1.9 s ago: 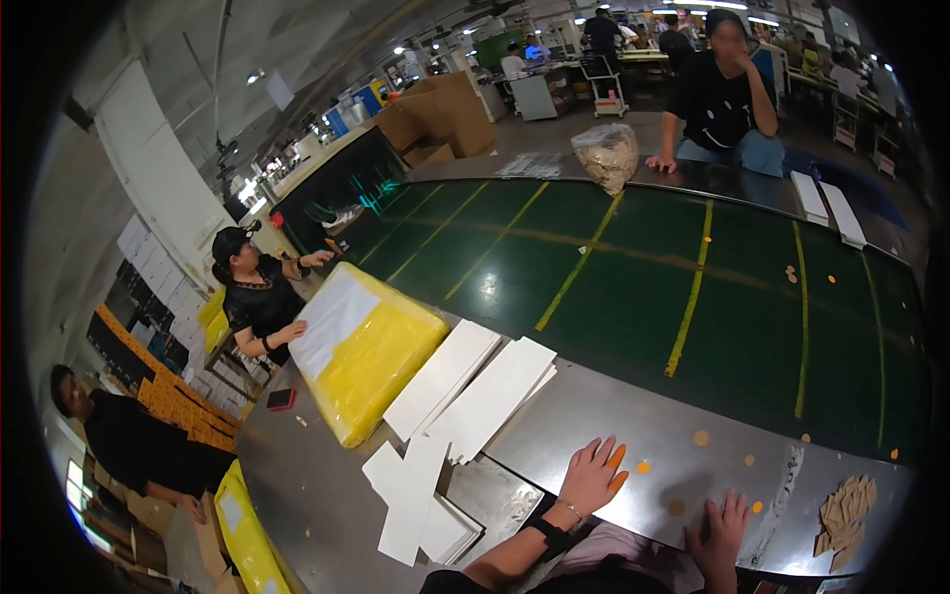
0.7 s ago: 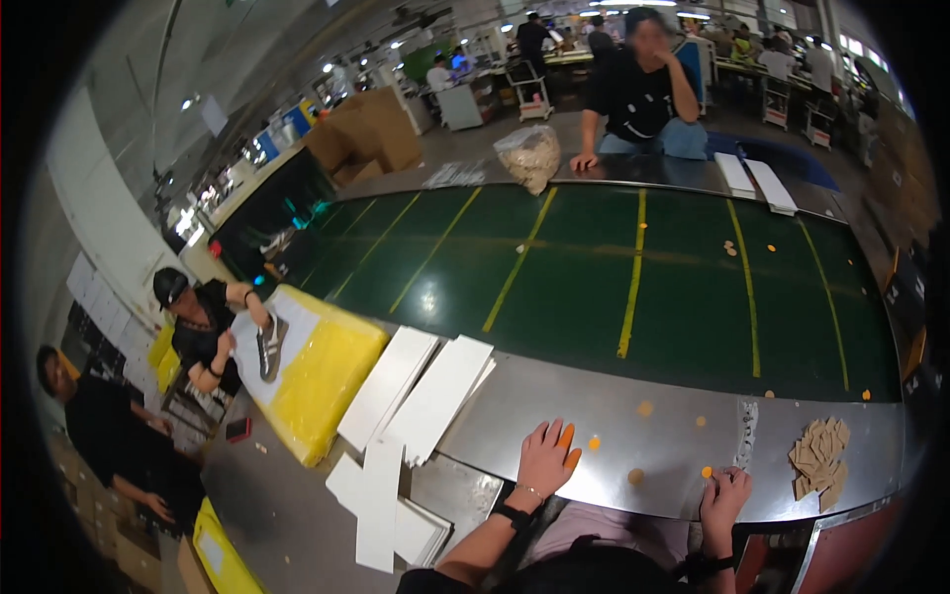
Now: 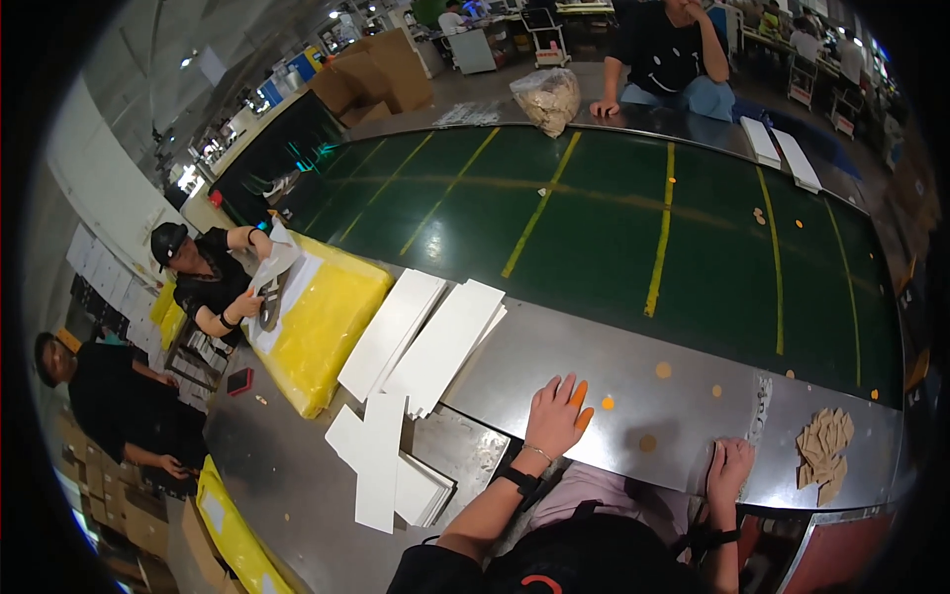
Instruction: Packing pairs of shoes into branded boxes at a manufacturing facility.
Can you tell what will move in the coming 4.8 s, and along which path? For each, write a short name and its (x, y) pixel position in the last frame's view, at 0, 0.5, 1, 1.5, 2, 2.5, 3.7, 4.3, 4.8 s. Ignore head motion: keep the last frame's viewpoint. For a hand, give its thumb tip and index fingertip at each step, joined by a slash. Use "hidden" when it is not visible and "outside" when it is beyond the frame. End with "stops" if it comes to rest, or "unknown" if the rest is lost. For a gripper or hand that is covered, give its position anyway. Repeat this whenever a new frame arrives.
large brown cardboard disc: (663, 370) (663, 370) (663, 370) (663, 370) (663, 370) (663, 370) (663, 370) (663, 370) (659, 270)
left hand: (589, 412)/(582, 385) (580, 407)/(573, 383) (602, 416)/(596, 410) (681, 398)/(675, 393) (689, 392)/(687, 388) (642, 368)/(641, 364) (642, 443)/(639, 441) (630, 422)/(634, 416) (649, 314)/(649, 305)
right hand: (718, 450)/(722, 442) (689, 442)/(688, 434) (689, 443)/(688, 434) (684, 445)/(685, 435) (680, 445)/(681, 436) (681, 445)/(684, 433) (663, 445)/(663, 436) stops

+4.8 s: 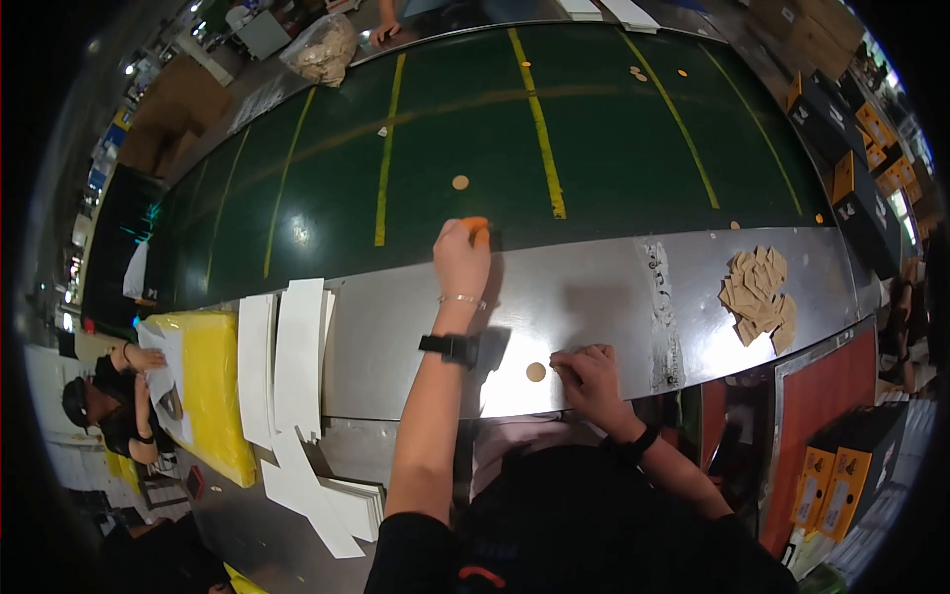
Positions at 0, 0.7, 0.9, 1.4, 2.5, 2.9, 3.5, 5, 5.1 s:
large brown cardboard disc: (536, 371) (548, 215) (536, 152) stops
left hand: (482, 229)/(479, 220) (488, 272)/(476, 278) (496, 294)/(487, 295) (508, 316)/(511, 301) (474, 390)/(465, 366) (473, 387)/(465, 362) stops
right hand: (561, 369)/(556, 362) (563, 368)/(560, 363) (564, 366)/(562, 362) (563, 366)/(561, 351) (563, 374)/(559, 369) (561, 369)/(559, 366) (584, 366)/(580, 354) (651, 325)/(661, 293) (648, 326)/(659, 292)

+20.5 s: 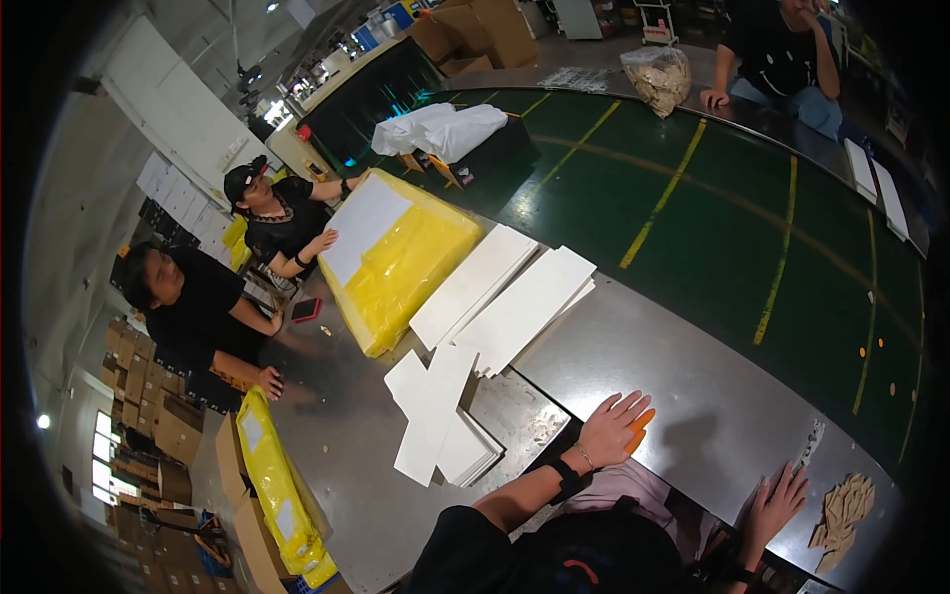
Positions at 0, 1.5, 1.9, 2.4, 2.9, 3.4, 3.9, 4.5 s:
left hand: (641, 432)/(652, 410) (638, 432)/(647, 411) (641, 431)/(652, 410) (632, 430)/(641, 412) (629, 423)/(635, 405) (624, 424)/(630, 407) (639, 428)/(650, 406) (644, 435)/(657, 408)

